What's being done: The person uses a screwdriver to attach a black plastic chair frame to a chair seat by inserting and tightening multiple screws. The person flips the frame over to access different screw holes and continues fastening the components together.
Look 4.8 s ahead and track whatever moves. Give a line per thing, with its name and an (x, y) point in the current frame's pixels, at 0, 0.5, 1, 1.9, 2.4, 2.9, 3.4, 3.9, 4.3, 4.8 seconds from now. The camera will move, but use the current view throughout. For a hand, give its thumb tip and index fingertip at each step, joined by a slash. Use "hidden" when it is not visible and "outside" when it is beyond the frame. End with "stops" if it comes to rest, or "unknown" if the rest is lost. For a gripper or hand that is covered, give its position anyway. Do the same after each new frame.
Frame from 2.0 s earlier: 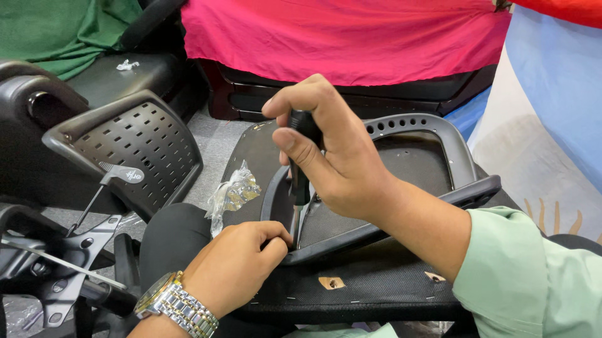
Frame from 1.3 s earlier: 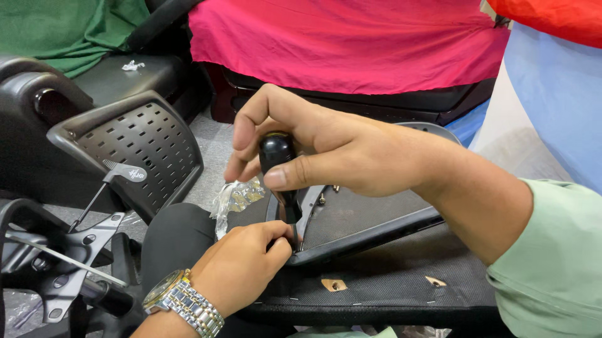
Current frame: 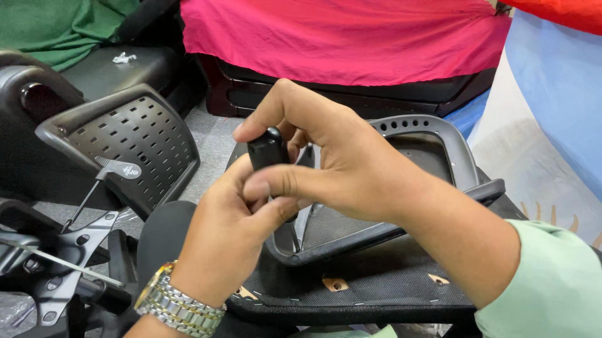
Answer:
black-handled screwdriver: (277, 188) (275, 186) (273, 186) (266, 183) (275, 186) (270, 186) (258, 188) (243, 181) (237, 179) (255, 199)
metal screw: (297, 251) (297, 251) (297, 251) (297, 251) (297, 251) (297, 251) (297, 251) (304, 245) (299, 239) (312, 197)
left hand: (291, 197)/(290, 174) (288, 192)/(287, 176) (295, 198)/(280, 189) (292, 186)/(278, 181) (295, 191)/(289, 176) (289, 190)/(283, 166) (286, 199)/(274, 185) (270, 184)/(251, 185) (264, 184)/(245, 181) (235, 146)/(270, 181)
right hand: (255, 188)/(247, 138) (255, 182)/(252, 130) (259, 185)/(245, 119) (257, 154)/(243, 124) (254, 161)/(246, 122) (252, 183)/(230, 124) (286, 158)/(262, 124) (305, 246)/(297, 246) (306, 242)/(303, 240) (310, 151)/(315, 157)

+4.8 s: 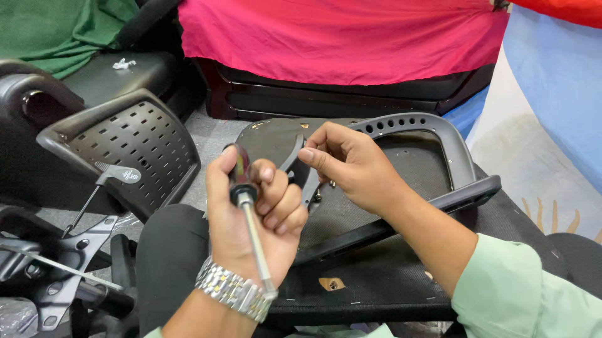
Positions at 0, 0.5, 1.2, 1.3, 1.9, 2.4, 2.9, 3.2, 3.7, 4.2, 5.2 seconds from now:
black-handled screwdriver: (246, 202) (282, 142) (368, 124) (368, 129) (396, 117) (404, 189) (386, 155) (377, 93) (361, 111) (360, 115) (352, 121)
black plastic chair armrest frame: (374, 189) (374, 189) (374, 189) (374, 189) (371, 192) (373, 192) (369, 207) (366, 202) stops
metal screw: (305, 198) (318, 157) hidden hidden hidden hidden hidden hidden hidden hidden hidden
left hand: (226, 149)/(261, 183) (264, 125)/(306, 117) (340, 83)/(348, 128) (341, 84)/(352, 135) (353, 125)/(346, 139) (336, 167)/(334, 163) (334, 173)/(333, 166) (333, 169)/(335, 161) stops
right hand: (302, 153)/(308, 158) (327, 146)/(321, 130) (344, 83)/(358, 109) (348, 81)/(359, 111) (397, 68)/(384, 89) (380, 215)/(395, 195) (357, 157)/(352, 163) (383, 54)/(387, 28) (361, 81)/(368, 49) (363, 85)/(364, 53) (345, 101)/(353, 66)

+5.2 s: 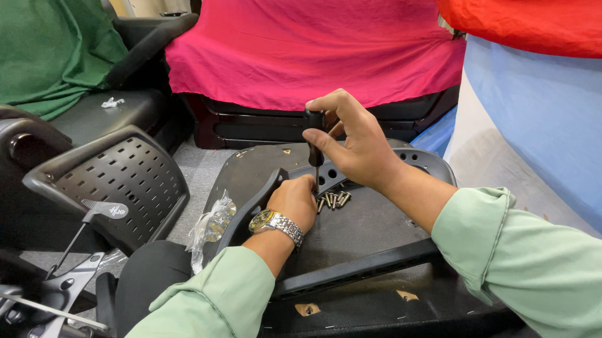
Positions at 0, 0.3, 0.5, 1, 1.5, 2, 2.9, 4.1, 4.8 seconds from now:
left hand: (308, 192)/(313, 188) (316, 182)/(318, 174) (312, 158)/(317, 148) (324, 158)/(315, 154) (324, 158)/(313, 155) (324, 157)/(315, 152) (320, 155)/(317, 144) (304, 199)/(304, 199) (317, 203)/(306, 200)
right hand: (308, 136)/(312, 106) (318, 127)/(331, 107) (321, 119)/(333, 102) (316, 129)/(322, 107) (317, 126)/(315, 109) (317, 122)/(322, 107) (321, 118)/(321, 101) (320, 131)/(316, 104) (335, 126)/(331, 100)

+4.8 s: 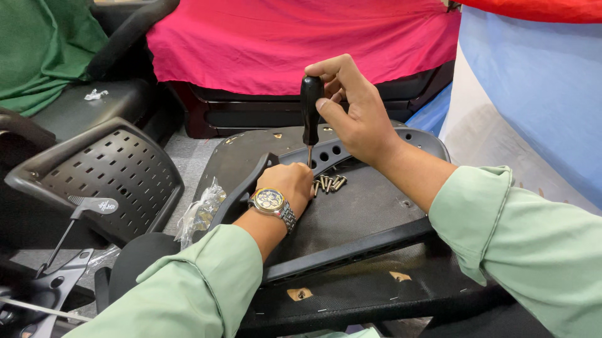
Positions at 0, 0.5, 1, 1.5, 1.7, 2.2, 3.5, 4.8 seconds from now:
black-handled screwdriver: (310, 127) (315, 124) (319, 119) (339, 117) (342, 116) (338, 121) (340, 121) (362, 110)
metal screw: hidden hidden hidden hidden hidden hidden (294, 141) (337, 197)
left hand: (308, 187)/(298, 185) (309, 183)/(299, 176) (307, 181)/(301, 170) (309, 174)/(303, 172) (308, 172)/(303, 171) (303, 172)/(301, 169) (297, 139)/(294, 146) (332, 170)/(338, 166)
right hand: (321, 104)/(315, 75) (308, 98)/(316, 67) (326, 96)/(314, 60) (346, 85)/(336, 59) (350, 82)/(339, 58) (343, 90)/(336, 64) (345, 88)/(339, 66) (372, 70)/(370, 54)

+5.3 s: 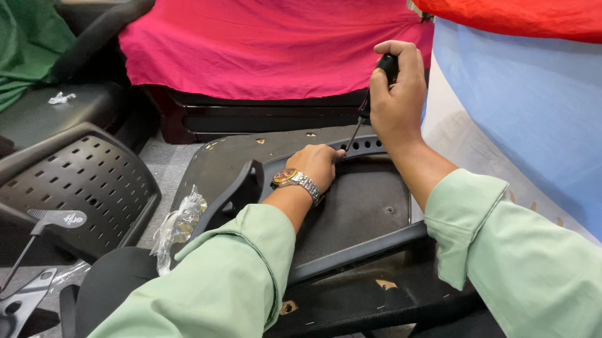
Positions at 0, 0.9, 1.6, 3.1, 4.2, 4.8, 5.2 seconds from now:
black-handled screwdriver: (367, 105) (346, 110) (353, 105) (351, 112) (357, 108) stops
left hand: (337, 155)/(336, 160) (326, 158)/(340, 151) (327, 161)/(340, 152) (342, 104)/(340, 95) (354, 133)/(338, 123) (338, 166)/(324, 156) (338, 166)/(324, 155)
right hand: (379, 71)/(380, 53) (341, 85)/(337, 71) (348, 71)/(360, 55) (341, 77)/(360, 67) (353, 70)/(371, 58) (358, 73)/(367, 58) (349, 80)/(361, 61)

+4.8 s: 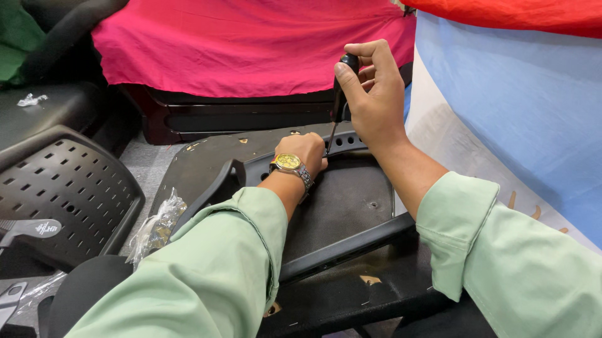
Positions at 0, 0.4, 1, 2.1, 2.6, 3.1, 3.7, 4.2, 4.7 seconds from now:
black-handled screwdriver: (339, 105) (338, 105) (337, 102) (339, 107) (341, 102) (343, 101) (346, 103) (347, 104) (352, 101)
left hand: (324, 163)/(310, 153) (323, 163)/(310, 152) (323, 161)/(309, 149) (324, 161)/(309, 149) (324, 161)/(309, 149) (324, 161)/(308, 150) (324, 162)/(310, 150) (325, 161)/(309, 151) (330, 159)/(316, 141)
right hand: (339, 67)/(347, 52) (331, 75)/(341, 55) (333, 68)/(345, 50) (330, 68)/(351, 55) (355, 68)/(346, 56) (340, 62)/(353, 46) (353, 70)/(352, 40) (356, 60)/(357, 34) (354, 61)/(363, 46)

